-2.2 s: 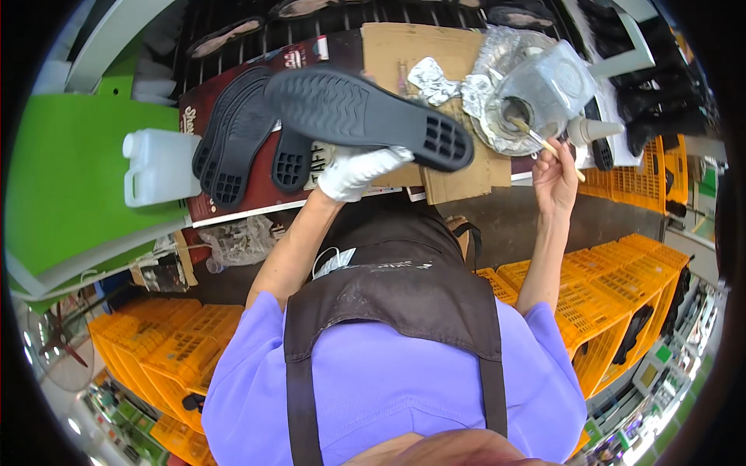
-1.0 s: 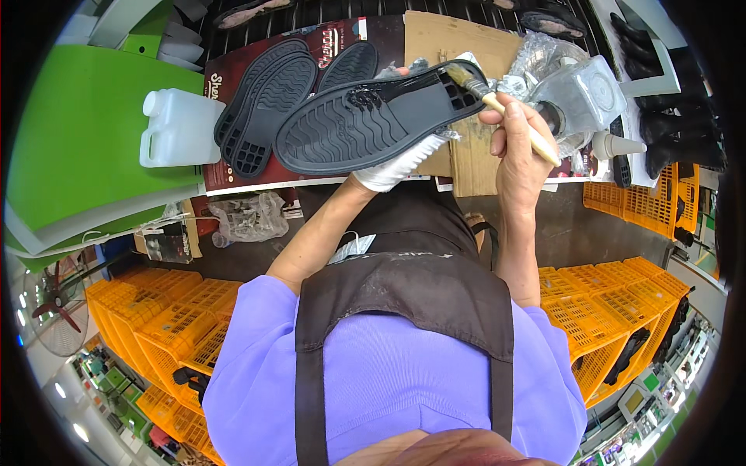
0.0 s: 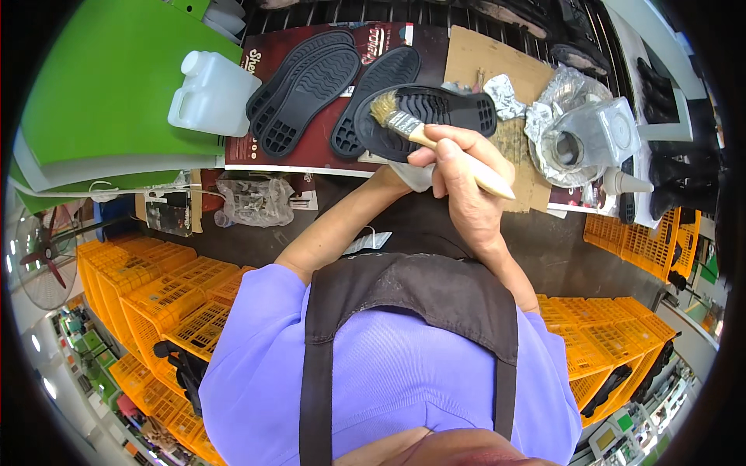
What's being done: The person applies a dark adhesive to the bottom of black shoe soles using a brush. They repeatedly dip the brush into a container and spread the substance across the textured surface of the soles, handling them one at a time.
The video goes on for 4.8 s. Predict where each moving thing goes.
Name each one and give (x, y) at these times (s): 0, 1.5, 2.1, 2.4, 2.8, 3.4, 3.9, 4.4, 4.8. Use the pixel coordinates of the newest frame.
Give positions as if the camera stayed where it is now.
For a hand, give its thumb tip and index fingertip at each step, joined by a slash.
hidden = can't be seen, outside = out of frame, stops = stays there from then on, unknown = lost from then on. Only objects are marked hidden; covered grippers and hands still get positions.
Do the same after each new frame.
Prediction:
black rubber shoe sole: (425, 114) (413, 140) (390, 110) (391, 111) (406, 158) (400, 180) (348, 108) (372, 139) (386, 132)
wooden-handled brush: (441, 146) (472, 121) (429, 150) (429, 162) (434, 185) (423, 190) (506, 127) (438, 146) (394, 163)
left hand: (460, 158)/(464, 147) (381, 131)/(418, 142) (356, 82)/(400, 78) (361, 82)/(406, 81) (400, 135)/(427, 143) (395, 159)/(414, 164) (403, 139)/(394, 86) (433, 149)/(431, 119) (438, 169)/(439, 154)
right hand: (440, 144)/(430, 131) (475, 120)/(459, 109) (429, 152)/(415, 142) (430, 163)/(413, 153) (438, 188)/(421, 178) (438, 204)/(420, 197) (523, 138)/(506, 125) (444, 137)/(431, 131) (389, 157)/(379, 151)

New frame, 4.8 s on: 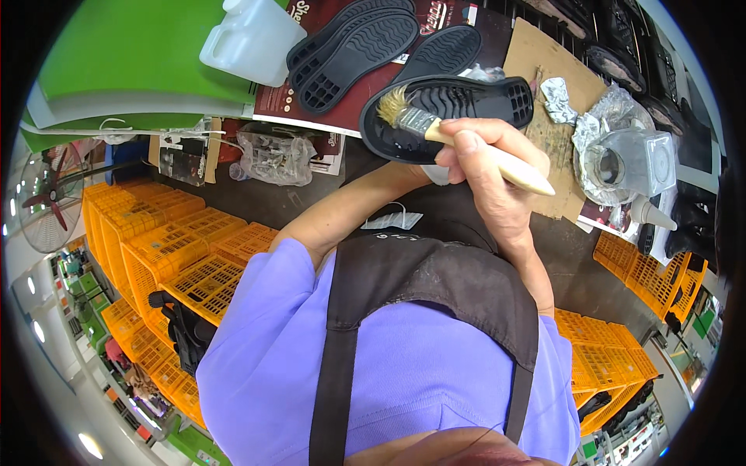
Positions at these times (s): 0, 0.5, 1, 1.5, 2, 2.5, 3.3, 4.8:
black rubber shoe sole: (446, 107) (460, 134) (442, 105) (436, 119) (430, 104) (430, 97) (418, 99) (428, 121)
wooden-handled brush: (464, 142) (513, 118) (546, 102) (517, 105) (497, 146) (475, 169) (448, 172) (526, 96)
left hand: (495, 157)/(496, 142) (464, 193)/(482, 161) (404, 66)/(460, 87) (406, 82)/(453, 100) (404, 79)/(444, 88) (409, 90)/(432, 85) (384, 73)/(432, 77) (400, 75)/(449, 108)
right hand: (462, 134)/(448, 125) (509, 120)/(493, 109) (537, 112)/(537, 89) (512, 122)/(506, 100) (499, 145)/(487, 138) (467, 161)/(460, 161) (458, 179)/(444, 169) (524, 105)/(518, 91)

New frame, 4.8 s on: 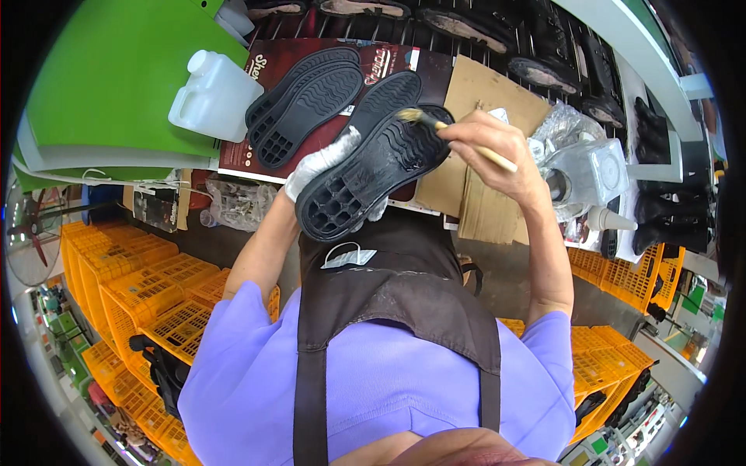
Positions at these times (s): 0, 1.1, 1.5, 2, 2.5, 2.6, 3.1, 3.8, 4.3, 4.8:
black rubber shoe sole: (379, 103) (379, 103) (379, 103) (379, 103) (379, 103) (397, 107) (392, 100) (390, 101) (410, 114) (422, 124)
wooden-handled brush: (457, 139) (562, 195) (548, 201) (526, 184) (518, 182) (515, 178) (507, 173) (513, 179) (523, 189) (513, 183)
right hand: (457, 147)/(449, 135) (562, 188)/(556, 176) (545, 195)/(538, 183) (525, 180)/(515, 172) (517, 177)/(507, 170) (513, 174)/(505, 166) (507, 170)/(499, 162) (515, 179)/(508, 169) (522, 189)/(518, 179) (512, 182)/(507, 173)

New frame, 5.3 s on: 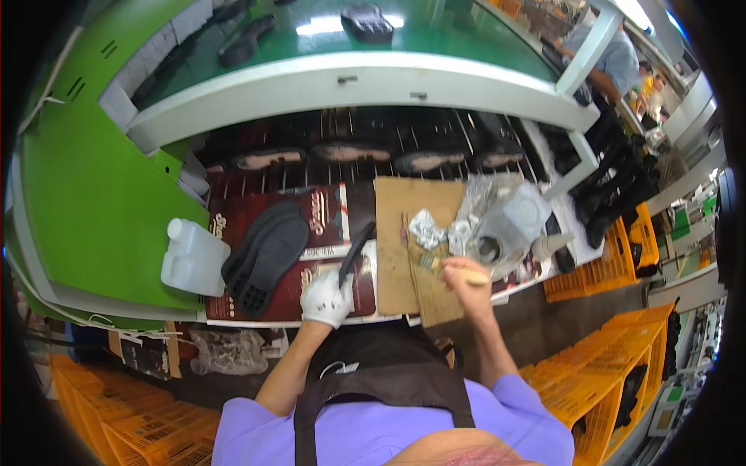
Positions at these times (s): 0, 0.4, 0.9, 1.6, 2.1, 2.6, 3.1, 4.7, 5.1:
black rubber shoe sole: (354, 256) (356, 256) (357, 255) (353, 254) (351, 255) (351, 255) (352, 256) (316, 261) (331, 283)
wooden-handled brush: (455, 270) (518, 260) (504, 251) (509, 259) (509, 262) (505, 263) (507, 261) (480, 251) (404, 282)
left hand: (348, 277)/(340, 275) (349, 277)/(340, 271) (347, 276)/(339, 273) (348, 279)/(339, 274) (351, 279)/(341, 273) (352, 280)/(341, 274) (353, 279)/(341, 273) (360, 274)/(348, 238) (386, 279)/(360, 237)
right hand: (447, 269)/(444, 264) (518, 253)/(514, 253) (496, 241)/(497, 247) (504, 257)/(505, 259) (503, 270)/(501, 263) (502, 272)/(501, 264) (501, 270)/(500, 263) (517, 254)/(490, 243) (402, 292)/(404, 274)

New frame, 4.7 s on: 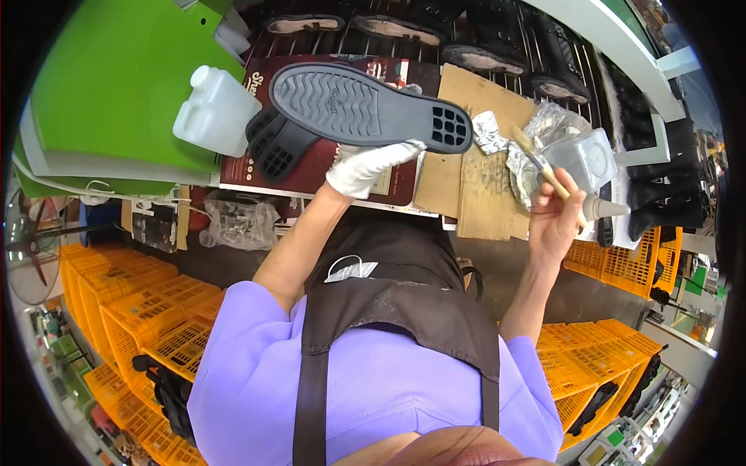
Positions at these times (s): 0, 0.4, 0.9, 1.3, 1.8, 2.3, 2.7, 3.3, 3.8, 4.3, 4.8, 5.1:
black rubber shoe sole: (371, 111) (379, 145) (377, 151) (370, 152) (381, 152) (396, 148) (409, 157) (385, 170) (369, 153) (356, 145) (370, 178) (378, 204)
wooden-handled brush: (548, 175) (468, 170) (438, 162) (488, 152) (416, 167) (401, 169) (452, 133) (440, 146) (408, 173) (394, 191) (389, 207) (388, 216)
left hand: (414, 149)/(410, 106) (441, 165)/(423, 109) (431, 175)/(418, 129) (433, 167)/(425, 125) (403, 149)/(413, 132) (426, 192)/(423, 180) (412, 227)/(421, 203) (350, 156)/(396, 163) (329, 123)/(378, 124) (326, 115)/(369, 110) (357, 152)/(386, 147) (377, 198)/(398, 192)
right hand: (584, 197)/(560, 172) (462, 181)/(470, 161) (437, 168)/(439, 152) (488, 150)/(486, 140) (411, 170)/(410, 156) (391, 178)/(393, 161) (447, 138)/(444, 126) (432, 152)/(431, 137) (397, 183)/(396, 166) (386, 201)/(383, 185) (398, 224)/(387, 204) (403, 236)/(387, 214)

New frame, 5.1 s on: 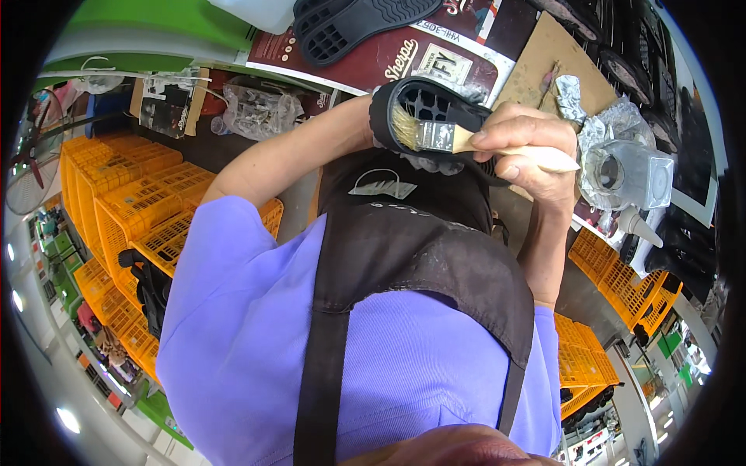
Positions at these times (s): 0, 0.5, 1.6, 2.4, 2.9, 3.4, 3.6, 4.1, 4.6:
black rubber shoe sole: (443, 122) (441, 134) (444, 73) (463, 112) (475, 76) (468, 73) (459, 62) (455, 91) (453, 73)
wooden-handled brush: (480, 143) (491, 155) (503, 102) (524, 87) (564, 100) (551, 84) (480, 150) (561, 82) (552, 98)
left hand: (445, 116)/(470, 118) (442, 117)/(460, 124) (475, 71)/(490, 65) (463, 179)/(498, 143) (454, 70)/(484, 80) (414, 20)/(482, 51) (406, 12)/(480, 51) (428, 49)/(472, 78) (432, 52)/(467, 70)
right hand: (494, 175)/(477, 139) (506, 185)/(492, 161) (504, 101)/(490, 88) (514, 94)/(504, 81) (570, 113)/(554, 97) (541, 103)/(545, 81) (483, 173)/(477, 149) (556, 88)/(558, 75) (560, 82)/(544, 87)

